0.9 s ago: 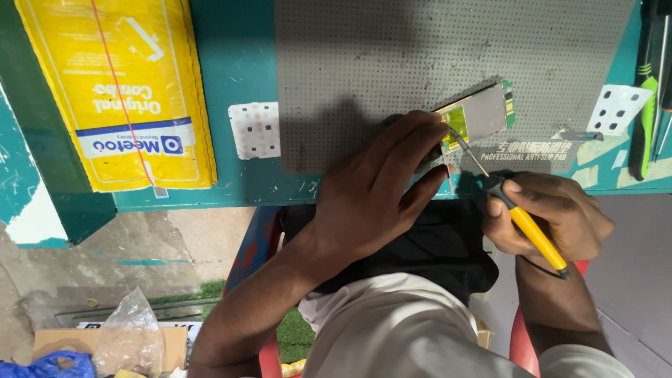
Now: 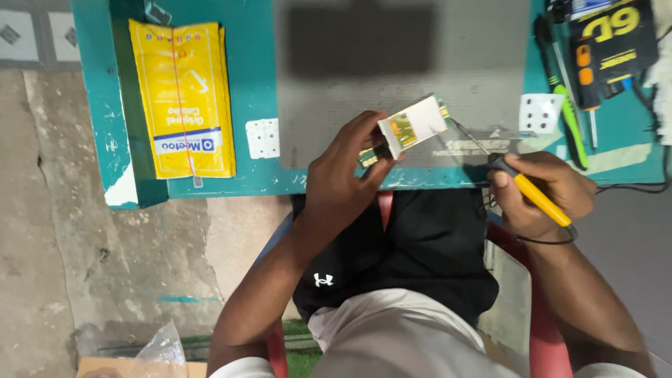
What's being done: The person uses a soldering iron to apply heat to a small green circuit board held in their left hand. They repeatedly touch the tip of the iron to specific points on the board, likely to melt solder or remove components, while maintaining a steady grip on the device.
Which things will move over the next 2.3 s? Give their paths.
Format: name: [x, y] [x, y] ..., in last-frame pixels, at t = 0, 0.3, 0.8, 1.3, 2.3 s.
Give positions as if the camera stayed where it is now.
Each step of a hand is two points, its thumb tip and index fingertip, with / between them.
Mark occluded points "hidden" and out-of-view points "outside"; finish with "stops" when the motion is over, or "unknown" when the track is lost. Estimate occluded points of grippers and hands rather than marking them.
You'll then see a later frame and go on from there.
green phone circuit board with screen: [407, 129] [410, 128] [407, 118] [406, 116] [419, 111]
left hand: [396, 158]/[380, 113] [399, 153]/[377, 105] [392, 147]/[370, 101] [393, 145]/[373, 98] [417, 136]/[407, 98]

